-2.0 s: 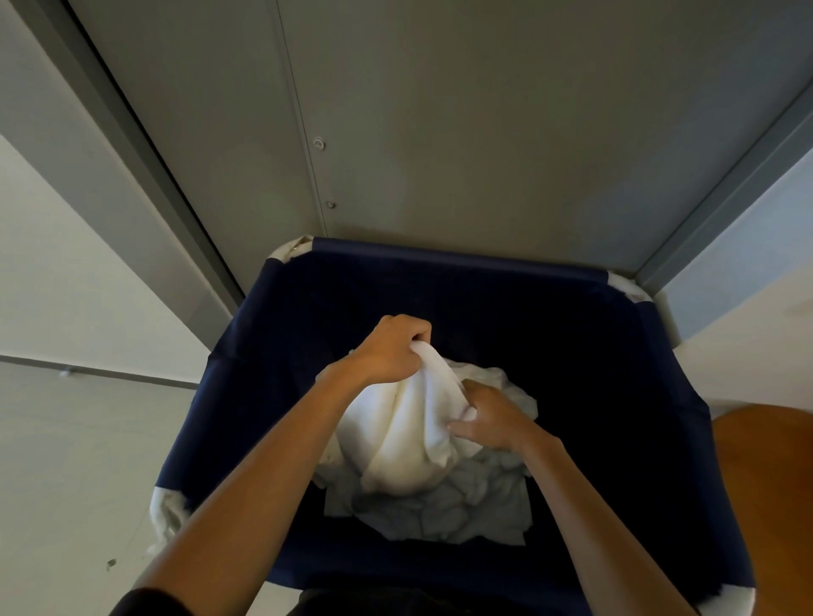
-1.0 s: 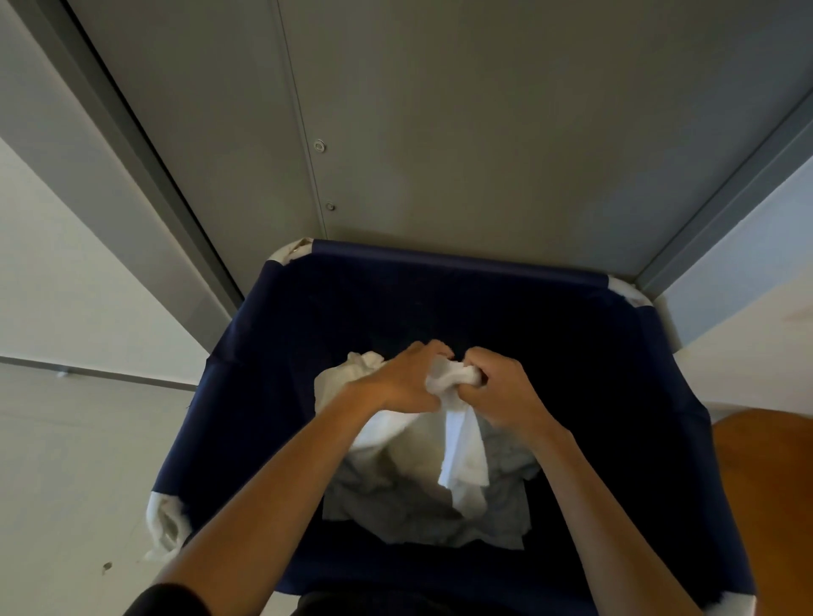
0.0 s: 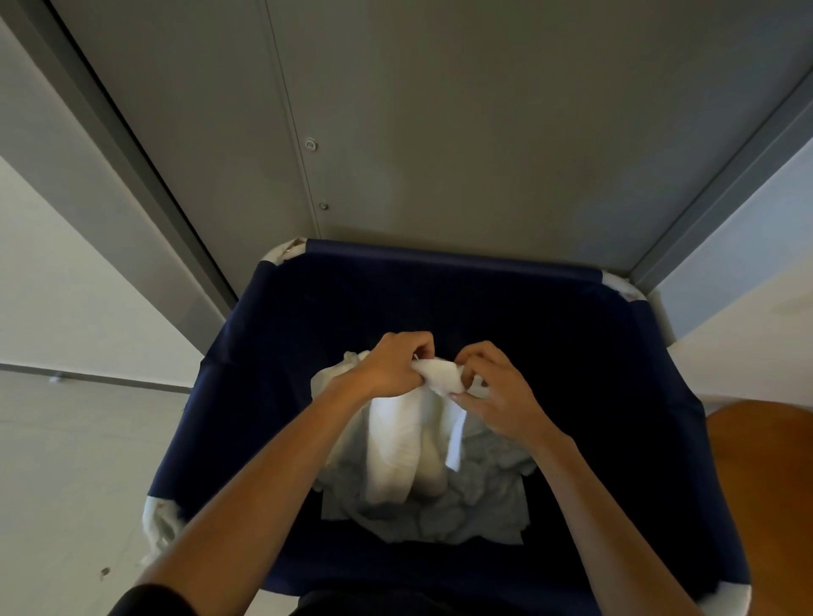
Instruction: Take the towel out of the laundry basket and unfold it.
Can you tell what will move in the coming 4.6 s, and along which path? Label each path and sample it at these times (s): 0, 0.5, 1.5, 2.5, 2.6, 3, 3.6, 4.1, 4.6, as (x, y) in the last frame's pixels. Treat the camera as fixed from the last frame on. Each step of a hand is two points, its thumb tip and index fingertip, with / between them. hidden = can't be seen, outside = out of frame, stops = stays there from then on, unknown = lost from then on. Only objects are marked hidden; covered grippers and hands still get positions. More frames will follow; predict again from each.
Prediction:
white towel: (413, 434) (416, 435) (414, 442) (419, 435) (418, 434) (431, 451) (428, 449) (428, 439) (427, 441)
left hand: (417, 376)/(429, 367) (413, 368)/(426, 361) (439, 402)/(420, 385) (411, 391)/(415, 376) (399, 388)/(404, 374) (455, 399)/(449, 391) (452, 403)/(455, 391) (438, 378)/(425, 394) (429, 382)/(432, 378)
right hand: (450, 395)/(461, 389) (441, 399)/(448, 398) (447, 384)/(458, 390) (461, 412)/(460, 405) (467, 403)/(468, 400) (441, 386)/(452, 396) (478, 389)/(466, 398) (493, 379)/(475, 380) (482, 376)/(464, 367)

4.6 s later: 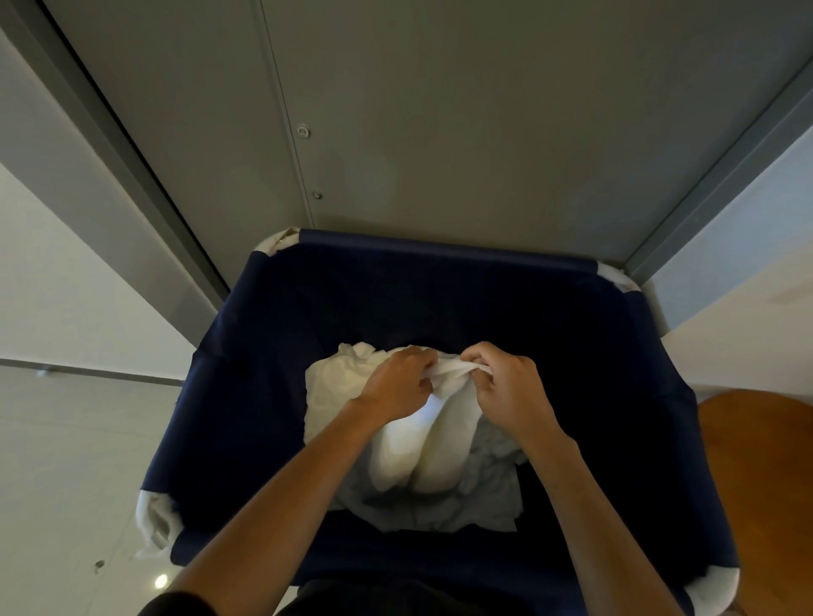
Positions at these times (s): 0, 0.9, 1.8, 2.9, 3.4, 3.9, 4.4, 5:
white towel: (424, 432) (453, 408) (443, 412) (426, 427) (431, 416) (424, 409) (421, 398) (403, 427)
left hand: (426, 374)/(429, 369) (442, 375)/(440, 373) (424, 370)/(409, 379) (437, 361)/(445, 365) (385, 406)/(380, 402) (319, 406)/(321, 405) (377, 368)/(376, 387) (415, 374)/(417, 384)
right hand: (479, 367)/(462, 358) (505, 332)/(489, 321) (525, 344)/(509, 331) (456, 375)/(443, 375) (491, 357)/(484, 362) (520, 345)/(512, 341) (501, 360)/(498, 370) (408, 406)/(430, 386)

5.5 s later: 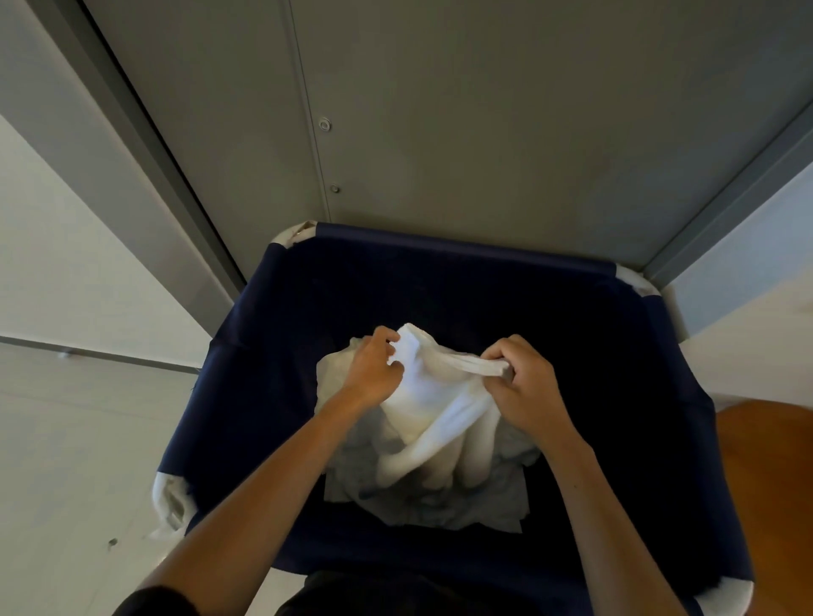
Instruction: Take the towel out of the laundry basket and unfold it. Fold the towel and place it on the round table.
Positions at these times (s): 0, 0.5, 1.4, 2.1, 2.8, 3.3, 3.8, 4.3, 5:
white towel: (438, 406) (450, 416) (425, 351) (426, 379) (534, 417) (812, 468) outside outside outside
left hand: (392, 362)/(398, 337) (372, 392)/(388, 370) (333, 274)/(319, 268) (320, 285)/(323, 257) (444, 316)/(462, 299) (719, 279)/(742, 263) outside outside outside
right hand: (487, 372)/(484, 371) (532, 361)/(523, 358) (591, 323)/(587, 305) (548, 351)/(581, 313) (704, 429)/(722, 411) outside outside unknown

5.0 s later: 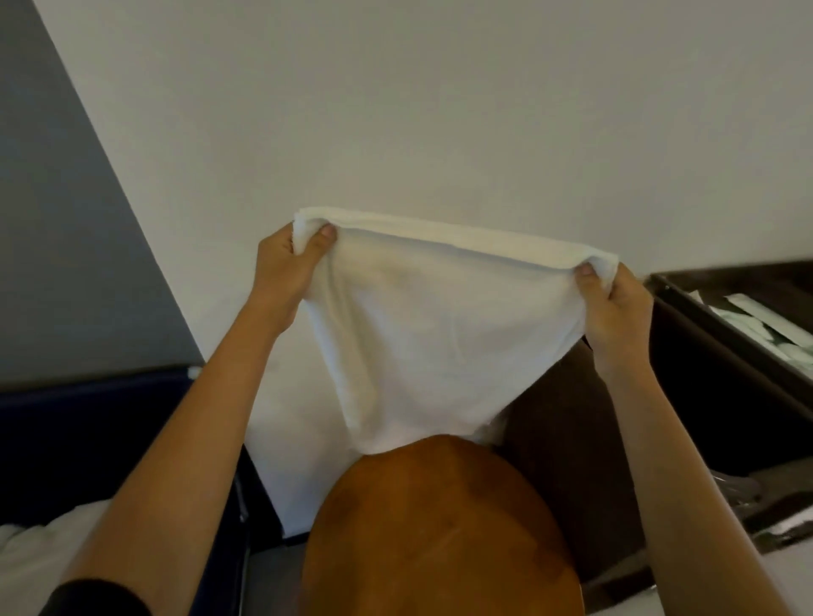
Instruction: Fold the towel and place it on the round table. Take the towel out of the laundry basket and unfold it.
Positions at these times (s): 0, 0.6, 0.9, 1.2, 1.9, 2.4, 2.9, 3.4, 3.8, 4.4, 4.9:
white towel: (438, 324) (478, 578) (468, 613) (453, 573) (440, 559) (443, 589) stops
left hand: (329, 227)/(332, 227) (360, 510)/(363, 504) (366, 563)/(367, 554) (368, 513)/(368, 510) (365, 585)/(368, 581) outside (415, 528)/(414, 517) (412, 531)/(407, 519) (418, 534)/(416, 520) (453, 612)/(449, 578) (437, 564)/(439, 545)
right hand: (586, 263)/(577, 259) (589, 510)/(585, 520) (567, 559)/(566, 568) (534, 514)/(536, 526) (521, 561)/(520, 562) outside (455, 515)/(460, 511) (493, 499)/(496, 501) (480, 537)/(483, 534) (510, 538)/(512, 543) (495, 529)/(505, 521)

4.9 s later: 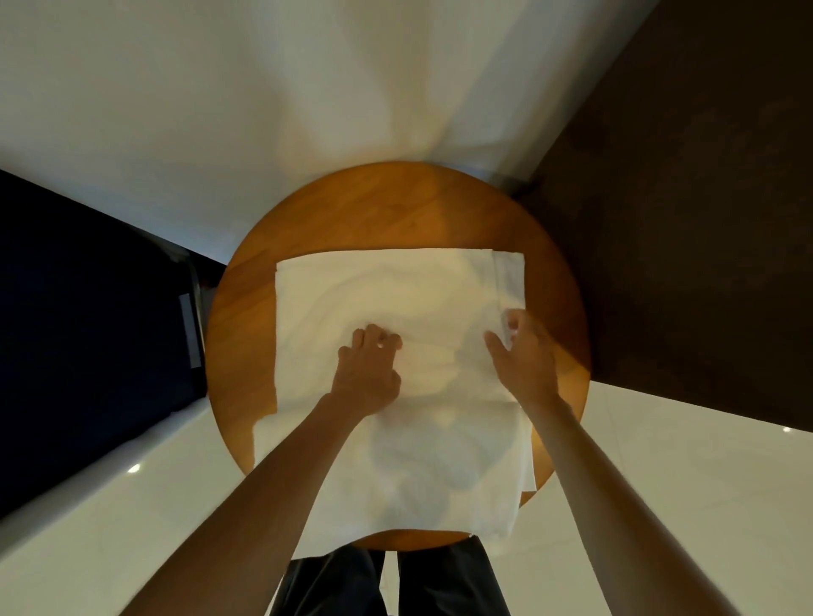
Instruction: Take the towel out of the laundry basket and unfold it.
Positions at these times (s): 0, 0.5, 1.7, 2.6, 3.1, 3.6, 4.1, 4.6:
white towel: (401, 394) (405, 392) (398, 387) (400, 376) (394, 377) (401, 368) (408, 373) (408, 373)
left hand: (391, 365)/(398, 338) (372, 362)/(366, 315) (271, 436)/(262, 419) (313, 411)/(288, 356) (285, 278)/(263, 264) (335, 344)/(334, 324) (297, 487)/(303, 472) outside
right hand: (486, 327)/(505, 312) (491, 319)/(501, 295) (516, 440)/(516, 437) (438, 464)/(434, 440) (518, 281)/(517, 266) (451, 351)/(451, 316) (416, 452)/(413, 426) outside

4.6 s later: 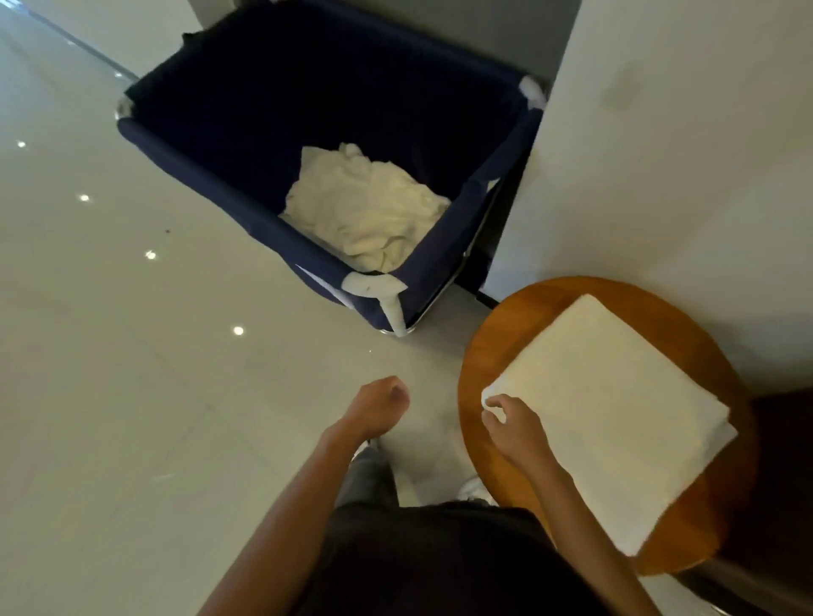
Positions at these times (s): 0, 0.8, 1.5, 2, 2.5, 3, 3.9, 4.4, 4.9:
white towel: hidden hidden (407, 231) (407, 231) (407, 231) (373, 184) (272, 129) (261, 114) (266, 93)
left hand: (402, 396)/(404, 399) (177, 345)/(186, 348) (183, 144)/(190, 155) (287, 176)/(282, 173) (315, 213)/(312, 219) (316, 191)/(326, 189) (250, 70)/(239, 56) (271, 58)/(295, 34) (279, 54)/(292, 51)
right hand: (485, 409)/(484, 400) (251, 300)/(260, 300) (256, 159)/(253, 166) (335, 188)/(328, 184) (385, 233)/(401, 227) (344, 198)/(343, 191) (301, 140)/(313, 151) (276, 58)/(277, 57) (276, 34)/(267, 19)

